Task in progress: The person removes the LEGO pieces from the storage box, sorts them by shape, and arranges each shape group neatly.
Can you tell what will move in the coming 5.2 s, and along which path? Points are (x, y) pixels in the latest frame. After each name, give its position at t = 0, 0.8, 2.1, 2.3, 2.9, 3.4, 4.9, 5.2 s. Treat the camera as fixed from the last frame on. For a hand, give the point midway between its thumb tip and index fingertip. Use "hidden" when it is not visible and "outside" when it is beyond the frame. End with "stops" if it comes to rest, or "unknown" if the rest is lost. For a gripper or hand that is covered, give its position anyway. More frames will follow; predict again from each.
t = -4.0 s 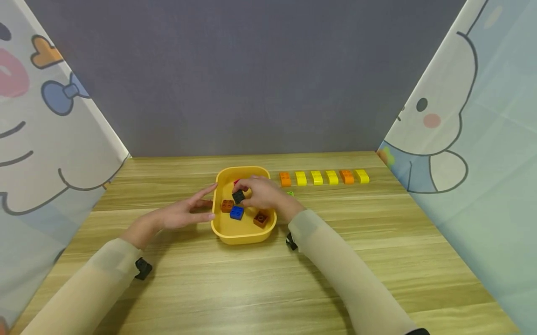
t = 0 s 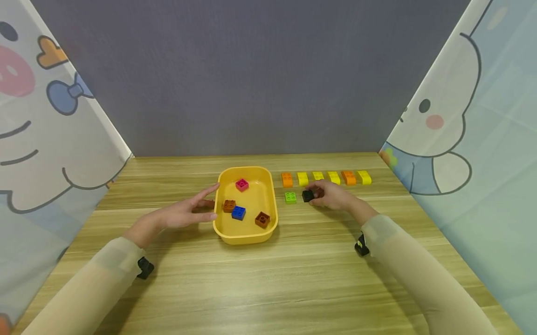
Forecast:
blue LEGO brick: (238, 213) (238, 213) (238, 213) (238, 213) (238, 213) (241, 212) (302, 189) (320, 189)
right hand: (308, 198) (320, 197) (237, 200) (234, 205) (235, 217) (236, 218) (301, 191) (321, 191)

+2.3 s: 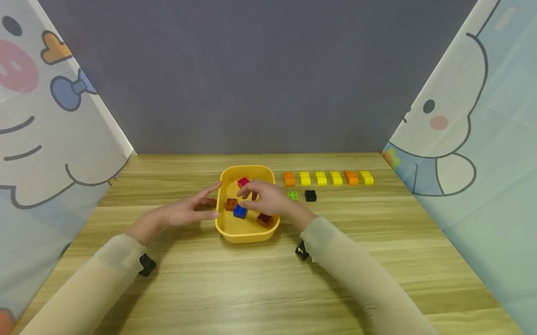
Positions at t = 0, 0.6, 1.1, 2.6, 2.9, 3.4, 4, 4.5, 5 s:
blue LEGO brick: (240, 212) (240, 212) (243, 211) (304, 188) (323, 189) (332, 191) (327, 195) stops
right hand: (236, 203) (237, 215) (238, 216) (304, 191) (323, 191) (334, 193) stops

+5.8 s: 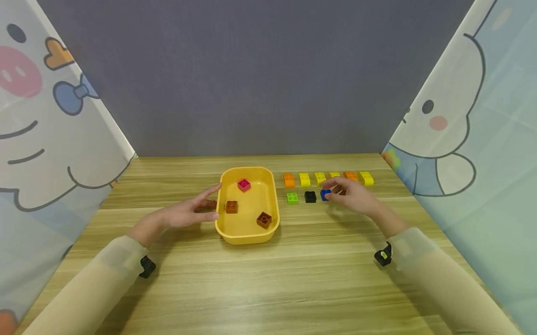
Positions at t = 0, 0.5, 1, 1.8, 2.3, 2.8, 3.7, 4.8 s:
brown LEGO brick: (232, 207) (232, 207) (232, 207) (232, 206) (233, 206) (231, 196) (297, 188) (344, 195)
right hand: (326, 193) (271, 189) (231, 193) (226, 208) (226, 209) (226, 200) (295, 190) (346, 197)

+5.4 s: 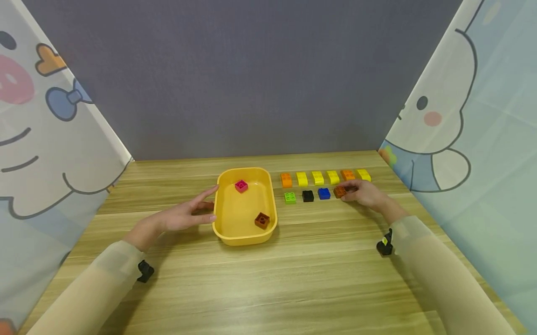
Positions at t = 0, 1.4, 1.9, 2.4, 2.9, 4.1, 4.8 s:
brown LEGO brick: (262, 221) (262, 221) (262, 221) (262, 221) (262, 221) (252, 208) (277, 194)
right hand: (343, 194) (338, 183) (290, 191) (251, 205) (252, 220) (248, 211) (276, 197)

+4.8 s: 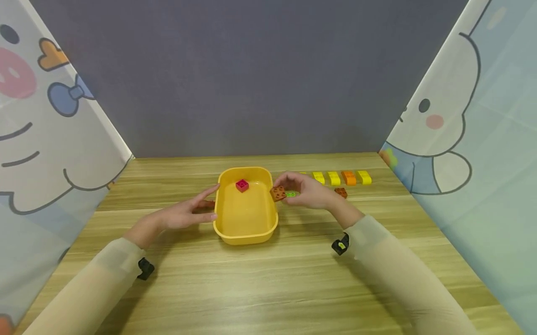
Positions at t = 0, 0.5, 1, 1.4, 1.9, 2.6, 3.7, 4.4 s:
brown LEGO brick: (278, 194) (333, 183) (356, 187) (356, 192) stops
right hand: (277, 196) (334, 185) (360, 187) (360, 194) (361, 193) (361, 193) (354, 191) (298, 194)

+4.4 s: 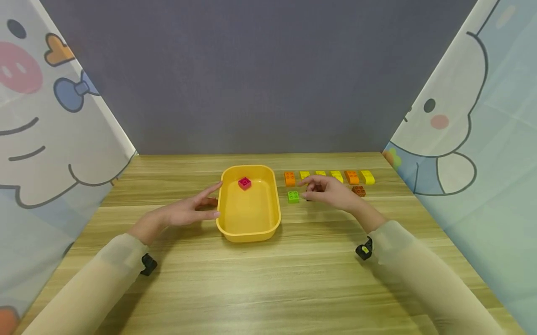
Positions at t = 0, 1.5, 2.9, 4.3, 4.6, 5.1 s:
pink LEGO brick: (245, 183) (245, 183) (247, 179) (358, 185) (368, 183) (377, 187)
right hand: (301, 193) (240, 186) (242, 182) (360, 187) (372, 184) (380, 186)

